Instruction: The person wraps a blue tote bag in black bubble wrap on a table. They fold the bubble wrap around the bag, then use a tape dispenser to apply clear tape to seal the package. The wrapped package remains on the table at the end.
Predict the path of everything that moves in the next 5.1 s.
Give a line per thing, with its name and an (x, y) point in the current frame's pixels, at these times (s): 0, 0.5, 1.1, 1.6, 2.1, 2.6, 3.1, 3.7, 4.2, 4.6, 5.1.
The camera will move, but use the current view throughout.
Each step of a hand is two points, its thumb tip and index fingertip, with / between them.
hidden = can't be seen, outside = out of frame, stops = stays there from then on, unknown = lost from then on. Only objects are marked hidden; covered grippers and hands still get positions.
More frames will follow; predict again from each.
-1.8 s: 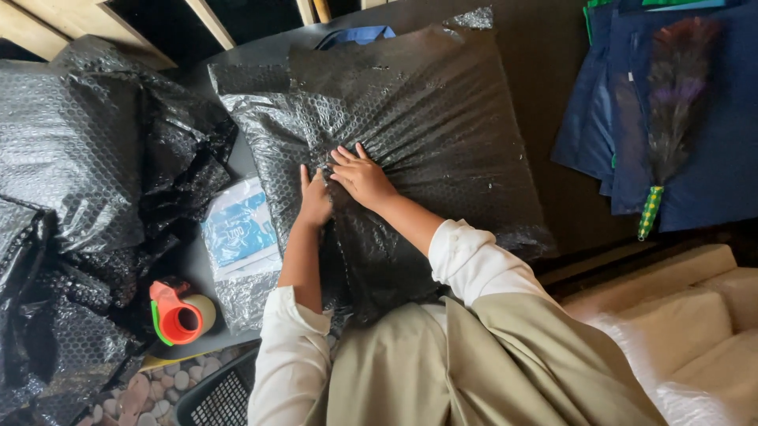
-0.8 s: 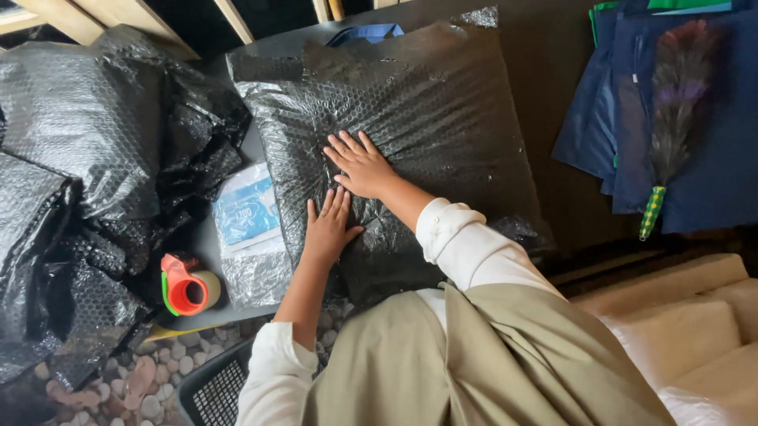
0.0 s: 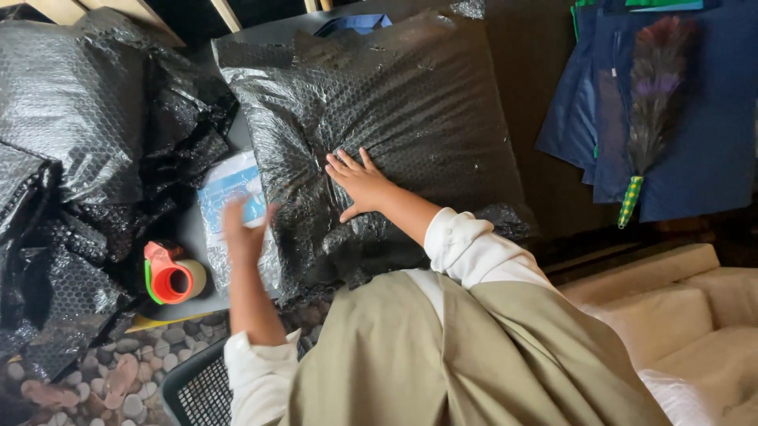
orange and green tape dispenser: (173, 276) (174, 268) (275, 189) (354, 178) (358, 182) (359, 180) (365, 203) (368, 224) (378, 224) (383, 240) (376, 245)
strip of clear tape: hidden hidden hidden hidden hidden hidden hidden hidden (426, 212) (437, 181) (389, 197)
left hand: (277, 209)/(249, 193) (206, 275)/(150, 275) (303, 220)/(251, 189) (358, 209)/(330, 175) (364, 210)/(336, 186) (363, 204)/(354, 199) (366, 225)/(358, 232) (374, 255)/(354, 245) (374, 253)/(355, 257) (374, 270)/(356, 270) (360, 283)/(352, 279)
right hand: (341, 223)/(326, 167) (344, 221)/(328, 164) (331, 211)/(333, 210) (345, 270)/(337, 261) (366, 161)/(365, 145) (373, 154)/(376, 154) (385, 189)/(390, 187) (397, 209)/(409, 203) (430, 198)/(447, 196) (446, 158)/(461, 158) (392, 199)/(402, 200)

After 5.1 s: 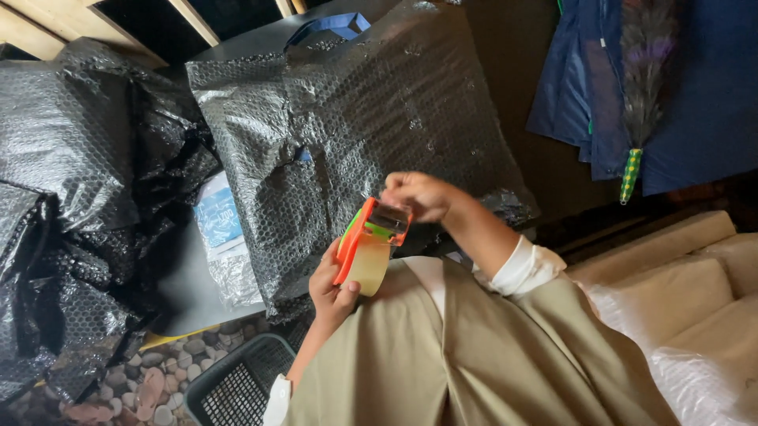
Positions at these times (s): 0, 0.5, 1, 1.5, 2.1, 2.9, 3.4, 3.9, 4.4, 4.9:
orange and green tape dispenser: (370, 246) (258, 260) (206, 280) (209, 285) stops
strip of clear tape: (381, 196) (373, 222) (364, 113) (335, 119) (347, 99) (319, 134) (303, 148) (314, 140) (318, 153) (313, 155)
left hand: (358, 285)/(352, 282) (276, 311)/(269, 285) (238, 276)/(213, 292) (312, 203)/(284, 167) (325, 199)/(315, 147) (318, 155)/(314, 153) (316, 154)/(300, 156) (321, 156)/(319, 161) (313, 161)/(318, 158) (303, 158)/(311, 162)
right hand: (385, 198)/(395, 198) (377, 215)/(386, 213) (367, 135)/(373, 114) (325, 162)/(330, 121) (326, 146)/(352, 102) (318, 172)/(315, 136) (314, 140)/(323, 135) (324, 124)/(329, 129) (331, 134)/(336, 138) (327, 140)/(330, 140)

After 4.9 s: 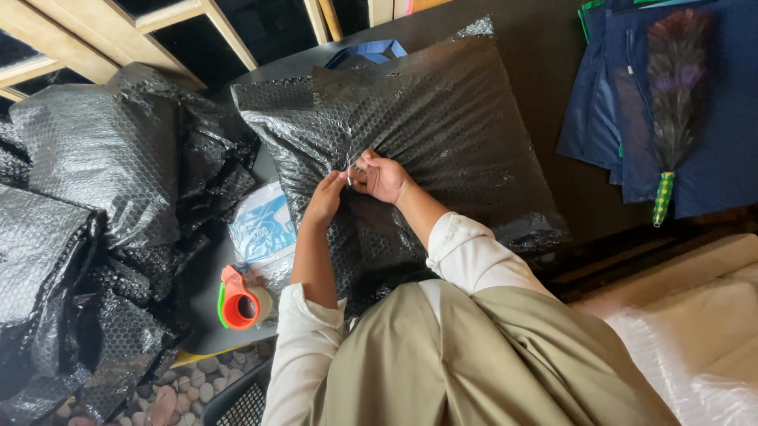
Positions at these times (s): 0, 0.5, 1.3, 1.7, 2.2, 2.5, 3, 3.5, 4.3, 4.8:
strip of clear tape: (352, 174) (352, 170) (346, 179) (344, 180) (338, 183) (339, 184) (340, 185) (344, 185) (336, 142) (336, 142)
left hand: (343, 176)/(348, 181) (333, 168)/(338, 173) (331, 174)/(335, 176) (327, 178)/(332, 181) (320, 183)/(326, 187) (324, 185)/(327, 191) (335, 190)/(324, 195) (354, 196)/(342, 179) (358, 211)/(332, 179) (336, 265)/(304, 256)
right hand: (366, 159)/(369, 159) (361, 162)/(365, 161) (355, 179)/(366, 175) (351, 182)/(361, 178) (348, 185)/(353, 174) (348, 188)/(352, 180) (347, 187)/(354, 179) (347, 186)/(354, 179) (382, 177)/(383, 148) (533, 182)/(542, 177)

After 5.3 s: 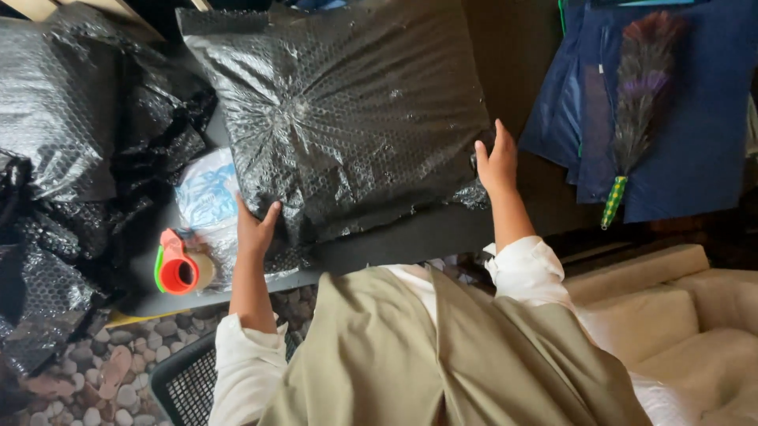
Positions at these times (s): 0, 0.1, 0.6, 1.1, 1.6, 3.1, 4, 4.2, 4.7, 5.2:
orange and green tape dispenser: (182, 265) (182, 265) (182, 265) (182, 265) (182, 265) (341, 248) (342, 226) (361, 226) (363, 231) (369, 243)
left hand: (277, 203)/(236, 191) (282, 212)/(238, 196) (355, 239)/(348, 214) (360, 230)/(366, 215) (350, 232)/(346, 224) (352, 281)/(323, 259) (351, 250)/(340, 252) (373, 268)/(356, 256) (360, 263)/(346, 264) (368, 272)/(358, 271)
right hand: (479, 143)/(499, 119) (468, 155)/(475, 142) (390, 224)/(383, 201) (390, 225)/(392, 204) (394, 217)/(390, 212) (359, 233)/(362, 198) (355, 214)/(361, 213) (376, 196)/(379, 199) (405, 164)/(414, 167) (389, 169)/(397, 170)

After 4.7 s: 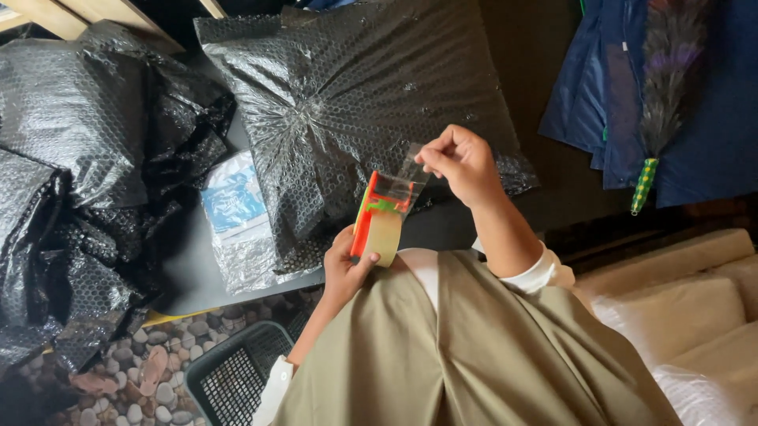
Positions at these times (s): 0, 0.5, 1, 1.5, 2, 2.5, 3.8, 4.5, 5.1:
orange and green tape dispenser: (383, 221) (389, 234) (386, 235) (382, 243) (337, 272) (248, 404) outside (203, 384) (234, 368)
strip of clear tape: (412, 169) (407, 174) (418, 178) (410, 209) (382, 208) (290, 281) (199, 302) hidden hidden
left hand: (381, 254)/(366, 256) (389, 263)/(378, 263) (381, 266)/(372, 258) (385, 279)/(368, 273) (349, 310)/(338, 300) outside/(265, 410) outside (213, 401)/(212, 395) (237, 375)/(248, 384)
right hand: (422, 151)/(431, 154) (406, 157)/(414, 158) (420, 161)/(437, 161) (400, 202)/(416, 201) (387, 201)/(390, 197) (287, 281)/(280, 280) (193, 300)/(202, 279) (163, 374)/(150, 371) (208, 370)/(203, 372)

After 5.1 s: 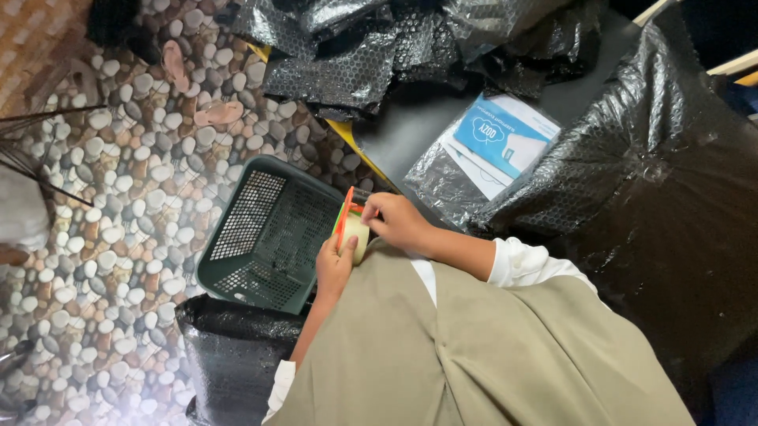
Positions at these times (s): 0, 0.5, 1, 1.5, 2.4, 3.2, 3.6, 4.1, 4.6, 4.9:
orange and green tape dispenser: (352, 227) (357, 230) (369, 233) (369, 234) (366, 247) (367, 249) (344, 245) (330, 251) (335, 241) (355, 234)
clear plastic packet with blue labels: (488, 157) (488, 157) (488, 157) (488, 157) (488, 157) (488, 157) (488, 157) (488, 157) (495, 154) (503, 147)
strip of clear tape: hidden hidden (391, 208) (384, 218) (392, 203) (390, 210) (391, 202) (370, 176) (374, 171) (374, 171)
left hand: (357, 238)/(349, 248) (366, 247)/(352, 252) (363, 251)/(338, 262) (358, 246)/(344, 259) (351, 273)/(349, 267) (348, 279)/(348, 278) (328, 280)/(338, 273) (314, 284)/(330, 272) (317, 263)/(322, 241) (334, 254)/(348, 240)
right hand: (367, 222)/(366, 220) (372, 214)/(381, 211) (400, 196)/(413, 193) (390, 212)/(406, 211) (398, 182)/(410, 176) (386, 203)/(396, 201) (389, 191)/(402, 190) (373, 165)/(385, 161) (426, 168)/(438, 141) (456, 154)/(460, 135)

